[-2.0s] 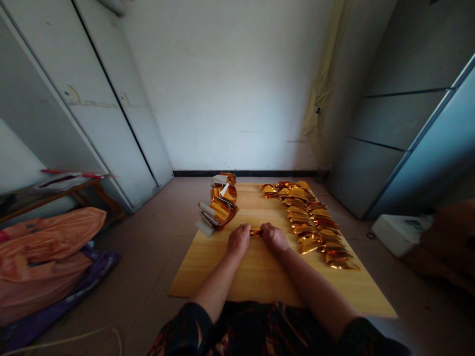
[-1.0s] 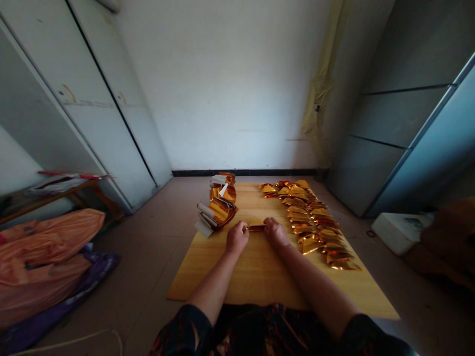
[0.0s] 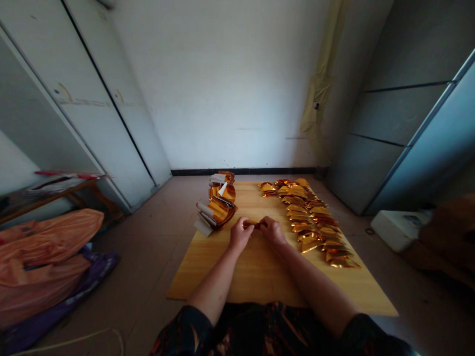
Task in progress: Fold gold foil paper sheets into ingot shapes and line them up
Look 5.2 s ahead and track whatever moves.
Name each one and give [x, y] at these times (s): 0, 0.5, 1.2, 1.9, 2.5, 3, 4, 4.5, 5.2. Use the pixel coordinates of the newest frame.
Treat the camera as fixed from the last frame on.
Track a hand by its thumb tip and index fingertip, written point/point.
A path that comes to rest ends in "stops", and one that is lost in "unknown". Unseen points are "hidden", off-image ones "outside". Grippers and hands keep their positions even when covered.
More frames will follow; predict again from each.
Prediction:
folded gold foil ingot: [254, 224] [254, 226] [254, 225] [256, 226] [255, 220] [260, 213] [266, 206] [272, 195] [270, 194]
left hand: [251, 226]/[250, 220] [249, 229]/[251, 222] [245, 225]/[245, 219] [247, 225]/[250, 223] [244, 221]/[245, 219] [248, 216]/[250, 214] [256, 207]/[255, 211] [265, 199]/[264, 203] [263, 198]/[262, 200]
right hand: [262, 225]/[259, 226] [262, 225]/[260, 228] [264, 224]/[261, 225] [263, 225]/[262, 225] [266, 226]/[265, 219] [266, 236]/[261, 236] [267, 240]/[262, 241] [267, 243]/[261, 245] [267, 244]/[261, 245]

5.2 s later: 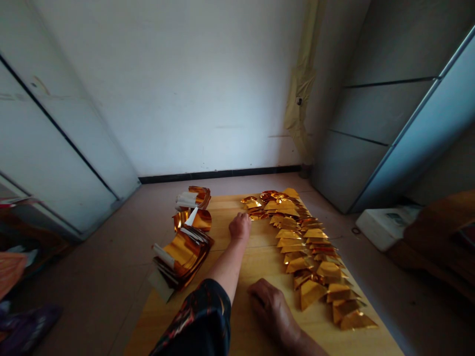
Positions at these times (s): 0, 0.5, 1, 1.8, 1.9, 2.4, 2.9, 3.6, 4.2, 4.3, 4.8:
gold foil sheet with white back: hidden hidden [188, 248] [184, 246] [184, 246] [196, 239] [228, 264] [237, 272] [236, 250] [235, 258] [242, 281]
left hand: [248, 218]/[247, 220] [241, 231]/[244, 230] [196, 247]/[190, 243] unknown
right hand: [255, 296]/[247, 299] [260, 282]/[257, 281] [260, 277]/[261, 273] [258, 279]/[257, 275] [258, 280]/[257, 275] [257, 278]/[256, 274] [251, 276]/[244, 268] [251, 265]/[246, 255] [247, 263]/[243, 263] [249, 269]/[244, 270] [257, 280]/[248, 268]

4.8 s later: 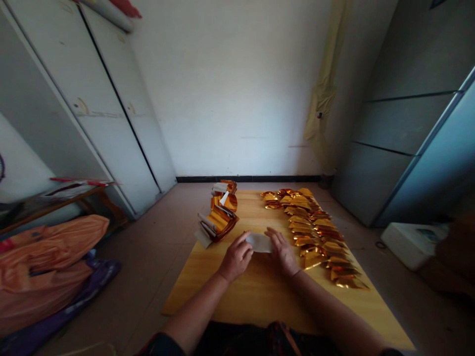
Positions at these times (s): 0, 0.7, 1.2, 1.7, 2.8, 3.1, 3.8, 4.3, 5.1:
left hand: [249, 250]/[252, 252] [247, 262]/[252, 264] [247, 248]/[249, 249] [247, 234]/[245, 231] [250, 237]/[248, 234] [251, 238]/[251, 240] [253, 246]/[252, 238] [245, 246]/[251, 238] [249, 243]/[251, 243]
right hand: [271, 246]/[264, 236] [271, 247]/[261, 238] [264, 257]/[257, 246] [262, 232]/[263, 234] [263, 233]/[262, 234] [265, 235]/[263, 236] [258, 245]/[265, 238] [270, 242]/[267, 243] [265, 244]/[263, 237]

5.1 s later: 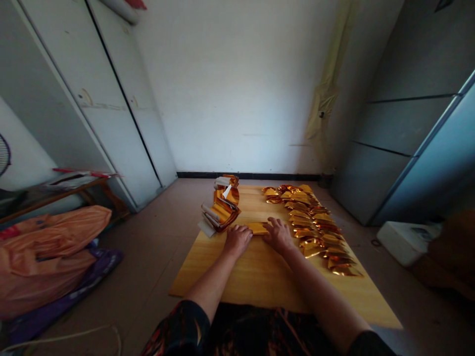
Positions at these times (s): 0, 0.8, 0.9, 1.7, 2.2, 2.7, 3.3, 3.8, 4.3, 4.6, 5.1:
left hand: [251, 234]/[252, 234] [246, 228]/[249, 221] [246, 228]/[248, 221] [249, 228]/[251, 227] [254, 231]/[254, 234] [256, 231]/[254, 231] [249, 230]/[253, 225] [251, 231]/[255, 223] [252, 234]/[255, 234] [253, 231]/[254, 233] [250, 228]/[249, 232]

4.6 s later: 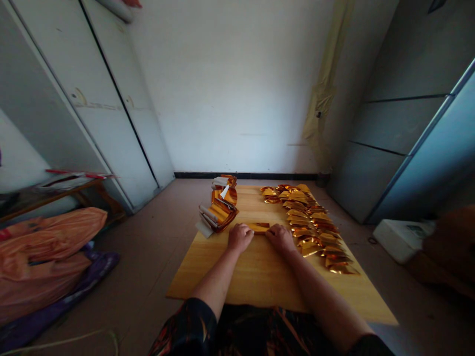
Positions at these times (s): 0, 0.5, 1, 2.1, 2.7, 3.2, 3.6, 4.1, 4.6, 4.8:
left hand: [250, 231]/[252, 233] [247, 228]/[247, 233] [248, 228]/[245, 230] [248, 228]/[248, 227] [254, 232]/[249, 229] [250, 232]/[249, 230] [249, 236]/[251, 232] [250, 237]/[251, 239] [250, 237]/[250, 221] [250, 237]/[251, 225]
right hand: [267, 232]/[268, 236] [264, 231]/[269, 233] [265, 231]/[268, 232] [267, 231]/[267, 229] [261, 232]/[265, 231] [269, 233]/[265, 231] [268, 232]/[266, 232] [267, 232]/[266, 234] [265, 235]/[266, 226] [263, 235]/[266, 231]

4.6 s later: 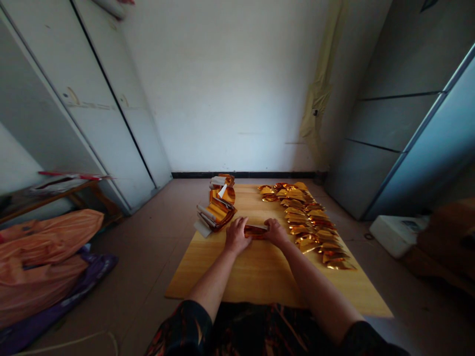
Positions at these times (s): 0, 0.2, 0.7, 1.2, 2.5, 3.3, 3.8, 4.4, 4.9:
left hand: [249, 236]/[249, 219] [249, 236]/[249, 223] [244, 238]/[251, 236] [243, 243]/[251, 242] [252, 237]/[254, 237] [251, 237]/[254, 232] [253, 237]/[254, 239] [254, 236]/[256, 235] [247, 242]/[256, 234]
right hand: [263, 234]/[265, 225] [262, 233]/[264, 229] [270, 234]/[265, 234] [270, 238]/[268, 242] [262, 233]/[259, 226] [264, 231]/[261, 232] [264, 238]/[263, 240] [264, 246]/[264, 246] [263, 243]/[263, 242]

